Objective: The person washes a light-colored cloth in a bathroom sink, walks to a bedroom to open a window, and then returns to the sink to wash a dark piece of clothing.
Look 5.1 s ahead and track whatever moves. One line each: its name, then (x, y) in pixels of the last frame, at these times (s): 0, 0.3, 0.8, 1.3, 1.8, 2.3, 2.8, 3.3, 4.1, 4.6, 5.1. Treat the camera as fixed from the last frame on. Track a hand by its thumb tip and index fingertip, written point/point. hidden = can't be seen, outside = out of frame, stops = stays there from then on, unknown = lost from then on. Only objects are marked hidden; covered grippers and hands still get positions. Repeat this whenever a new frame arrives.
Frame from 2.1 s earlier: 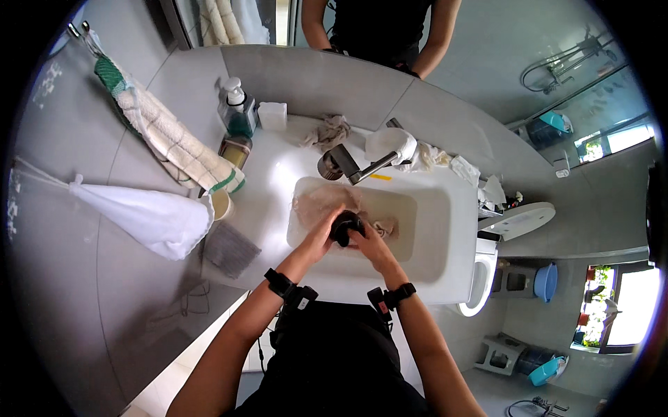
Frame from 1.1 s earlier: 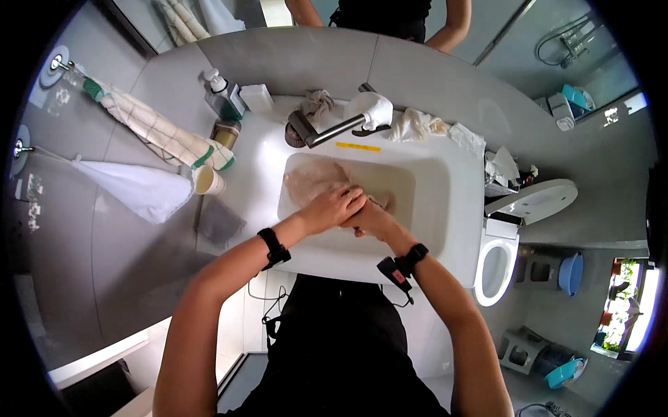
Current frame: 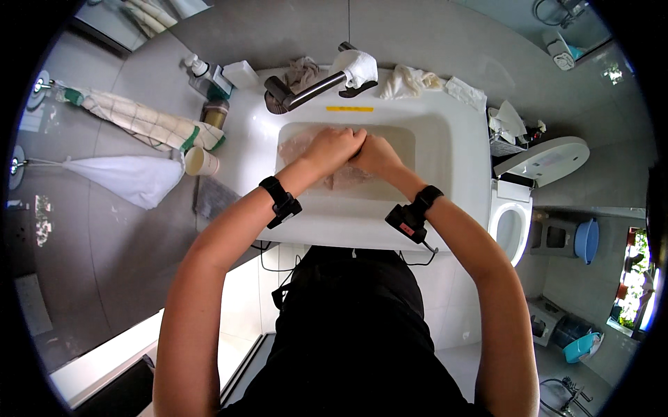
black underwear: hidden (358, 146) (354, 150) (346, 156) (343, 165) (347, 166) (386, 148) (356, 162) (375, 157) (348, 181) (378, 159)
left hand: (351, 144)/(353, 138) (356, 134)/(358, 127) (346, 147)/(344, 146) (355, 161)/(348, 158) (354, 173)/(349, 168) (358, 178)/(353, 173) (366, 159)/(358, 143) (363, 157)/(356, 147) (343, 156)/(337, 149) (344, 165)/(347, 164) (344, 154)/(360, 155)
right hand: (347, 158)/(357, 152) (344, 162)/(350, 158) (354, 162)/(359, 150) (353, 154)/(353, 149) (348, 160)/(349, 152) (351, 161)/(355, 156) (387, 162)/(395, 151) (365, 175)/(373, 157) (381, 153)/(379, 148) (377, 165)/(381, 156) (393, 147)/(376, 149)

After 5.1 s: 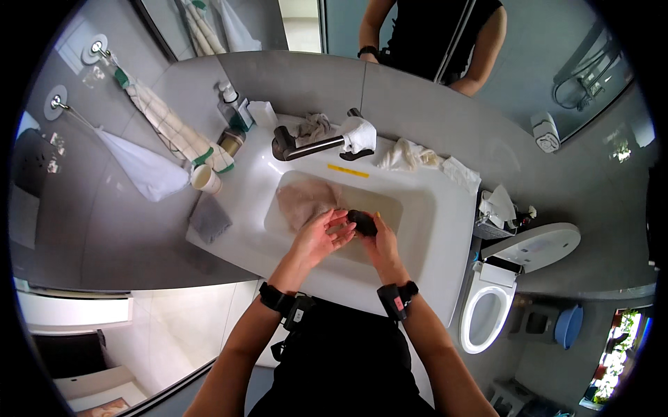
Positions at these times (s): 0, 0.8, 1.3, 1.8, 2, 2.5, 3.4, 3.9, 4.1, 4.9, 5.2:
black underwear: (361, 222) (345, 219) (337, 223) (351, 224) (345, 225) (324, 225) (338, 216) (329, 231) (316, 237) (311, 256) (327, 256)
left hand: (330, 210)/(344, 215) (339, 209)/(344, 204) (338, 209)/(341, 210) (338, 219)/(344, 214) (336, 225)/(341, 220) (309, 210)/(323, 213) (303, 214)/(303, 204) (324, 207)/(333, 207) (305, 210)/(314, 201) (284, 228)/(294, 225) (295, 239)/(301, 234)
right hand: (377, 213)/(361, 212) (369, 208)/(350, 205) (365, 208)/(357, 224) (374, 207)/(364, 209) (371, 208)/(360, 214) (363, 220)/(356, 216) (392, 222)/(389, 211) (340, 245)/(342, 228) (349, 234)/(342, 233) (350, 243)/(337, 237) (381, 237)/(368, 232)

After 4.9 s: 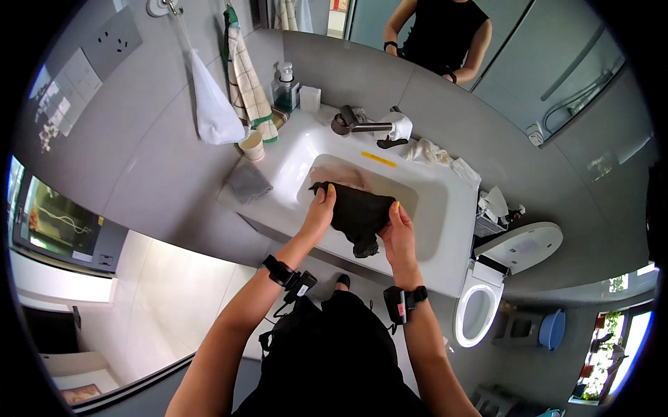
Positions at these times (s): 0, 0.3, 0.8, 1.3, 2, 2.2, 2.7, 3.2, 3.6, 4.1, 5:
black underwear: (358, 216) (373, 216) (380, 180) (386, 184) (388, 192) (388, 192) (373, 193) (352, 204) (395, 230) (374, 235) (288, 290)
gray folded cloth: (248, 182) (248, 182) (248, 182) (248, 182) (248, 182) (248, 182) (248, 182) (248, 182) (247, 181) (282, 215) (202, 297)
left hand: (339, 188)/(341, 191) (349, 197)/(350, 198) (345, 156)/(339, 157) (352, 153)/(349, 153) (353, 181)/(349, 167) (362, 170)/(355, 165) (346, 177)/(342, 175) (321, 190)/(317, 186) (276, 197)/(256, 179) (298, 230)/(299, 212) (184, 300)/(194, 290)
right hand: (396, 204)/(384, 200) (419, 202)/(407, 198) (423, 179)/(414, 181) (428, 177)/(423, 178) (418, 195)/(424, 181) (415, 186)/(418, 180) (398, 191)/(400, 185) (392, 194)/(395, 187) (400, 212)/(400, 208) (389, 216)/(389, 212) (283, 271)/(282, 267)

